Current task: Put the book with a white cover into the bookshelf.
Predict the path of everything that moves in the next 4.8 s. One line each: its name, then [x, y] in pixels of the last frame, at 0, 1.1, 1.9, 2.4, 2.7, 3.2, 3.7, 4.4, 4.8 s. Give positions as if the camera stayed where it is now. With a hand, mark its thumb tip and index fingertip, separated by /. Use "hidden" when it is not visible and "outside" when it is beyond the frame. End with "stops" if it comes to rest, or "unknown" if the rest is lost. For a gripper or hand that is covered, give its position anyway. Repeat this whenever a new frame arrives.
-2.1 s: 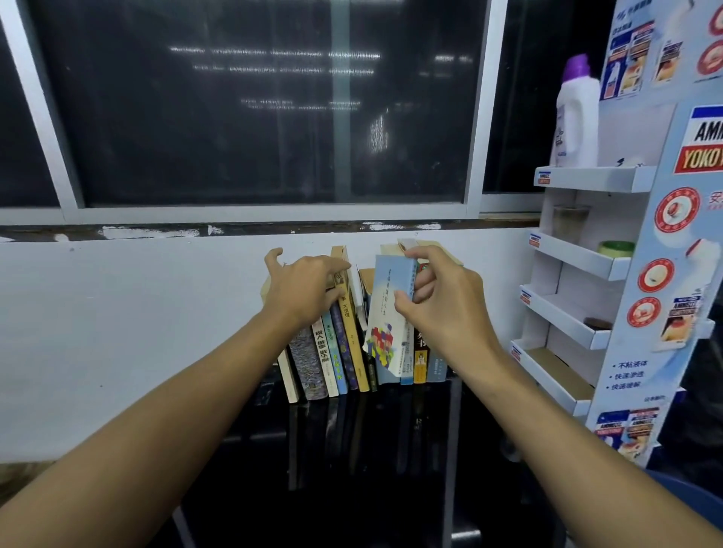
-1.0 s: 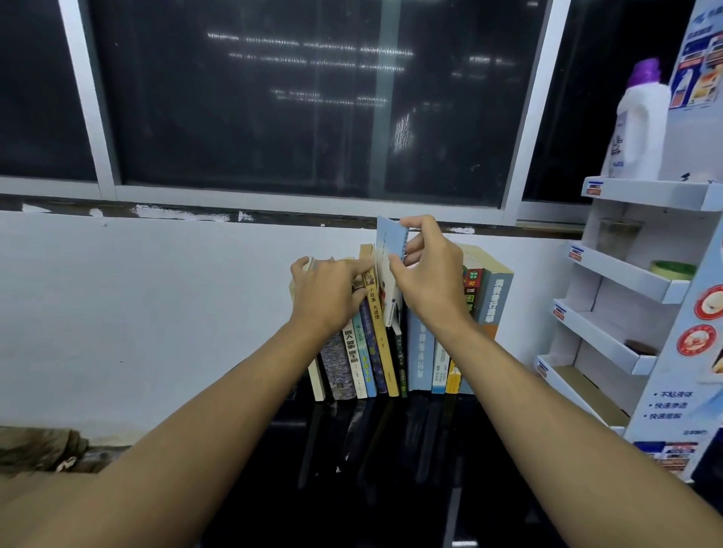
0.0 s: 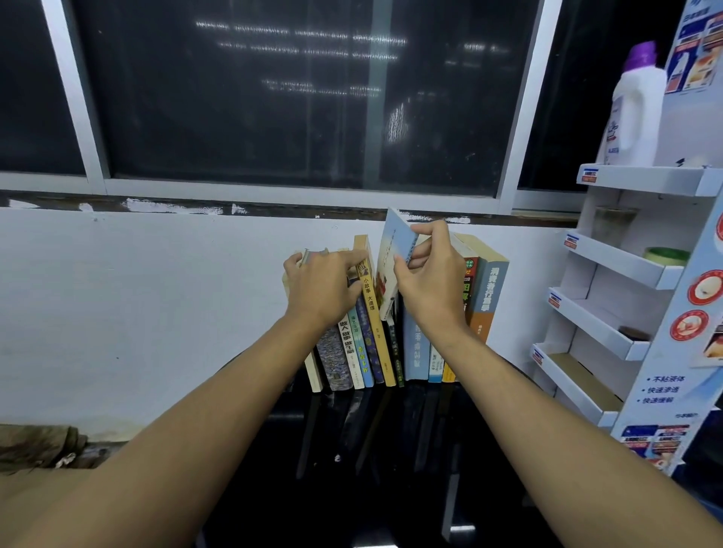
thin white and light-blue book: [393, 260] [394, 275] [394, 303] [394, 312] [396, 315] [396, 323] [399, 330] stops
left hand: [359, 273]/[367, 251] [359, 272]/[368, 252] [361, 270]/[365, 246] [362, 270]/[364, 245] [363, 269]/[364, 245] [366, 266]/[369, 244] [378, 263]/[383, 243] stops
right hand: [398, 256]/[413, 232] [397, 276]/[403, 254] [393, 303]/[397, 280] [399, 311]/[391, 281] [398, 300]/[389, 275] [396, 312]/[386, 291] [400, 313]/[392, 291] [399, 312]/[391, 295] [402, 320]/[392, 293]

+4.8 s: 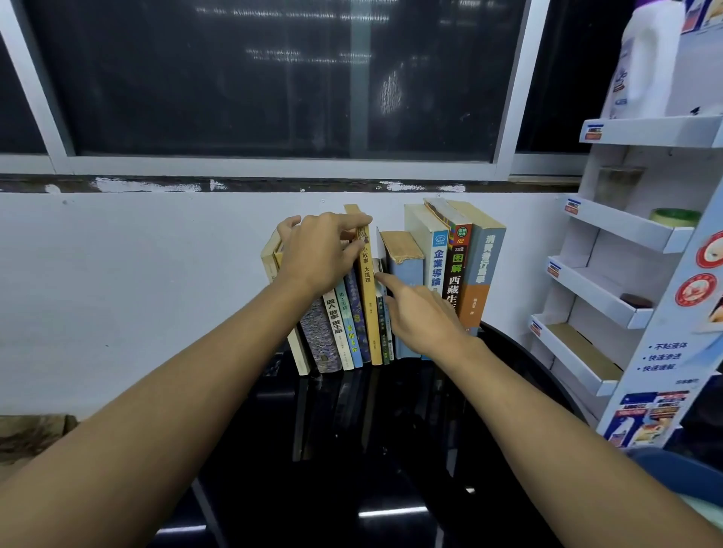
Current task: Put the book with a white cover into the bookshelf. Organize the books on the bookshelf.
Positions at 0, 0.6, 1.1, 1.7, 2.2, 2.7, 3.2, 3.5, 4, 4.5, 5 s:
left hand: [360, 230]/[365, 209] [326, 287]/[328, 241] [318, 350]/[330, 309] [342, 346]/[346, 297] [359, 347]/[363, 296] [361, 343]/[366, 293] [347, 335]/[350, 287] [358, 334]/[360, 282] [364, 332]/[361, 282] [359, 342]/[362, 293] [359, 340]/[362, 293]
right hand: [391, 296]/[380, 267] [366, 257]/[354, 226] [293, 234]/[285, 216] [278, 234]/[270, 224] [300, 232]/[290, 230] [313, 230]/[303, 230] [309, 232]/[298, 229] [316, 230]/[302, 232] stops

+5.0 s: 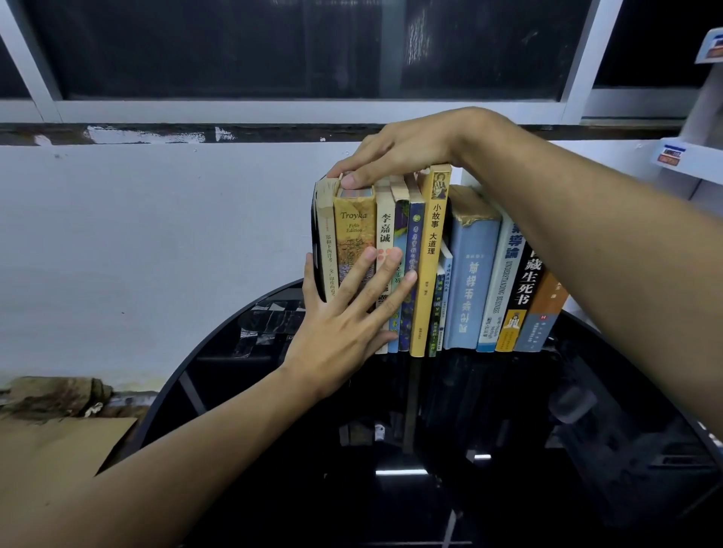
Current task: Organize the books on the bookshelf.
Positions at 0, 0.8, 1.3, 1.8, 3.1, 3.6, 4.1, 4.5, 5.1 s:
left hand: [397, 327]/[403, 268] [381, 339]/[398, 277] [418, 349]/[450, 292] [448, 340]/[467, 271] [449, 337]/[482, 269] [449, 334]/[482, 268] [454, 341]/[487, 276] [445, 332]/[482, 272] [495, 351]/[536, 293]
right hand: [339, 181]/[328, 187] [339, 178]/[327, 176] [383, 150]/[368, 146] [393, 151]/[389, 170] [420, 160]/[389, 153] [414, 153]/[395, 158] [424, 157]/[388, 156] [421, 166]/[393, 156] [460, 164]/[423, 145]

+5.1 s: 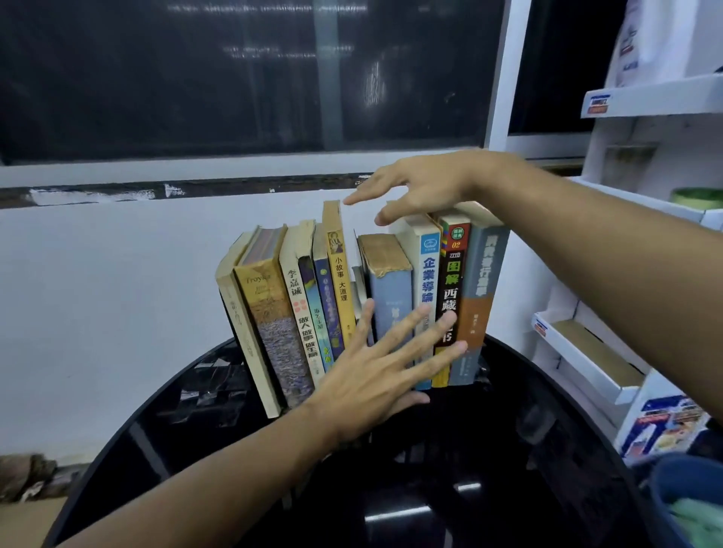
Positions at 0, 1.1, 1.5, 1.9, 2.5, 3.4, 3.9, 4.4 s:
left hand: [427, 389]/[453, 333] [442, 370]/[468, 327] [442, 368]/[468, 323] [448, 361]/[465, 308] [452, 361]/[466, 307] [483, 361]/[499, 303] stops
right hand: [377, 220]/[345, 205] [399, 227]/[381, 250] [393, 228]/[380, 252] [394, 230]/[380, 252] [389, 227]/[379, 244] [429, 204]/[409, 202] [427, 201]/[406, 202] [431, 209]/[414, 210]

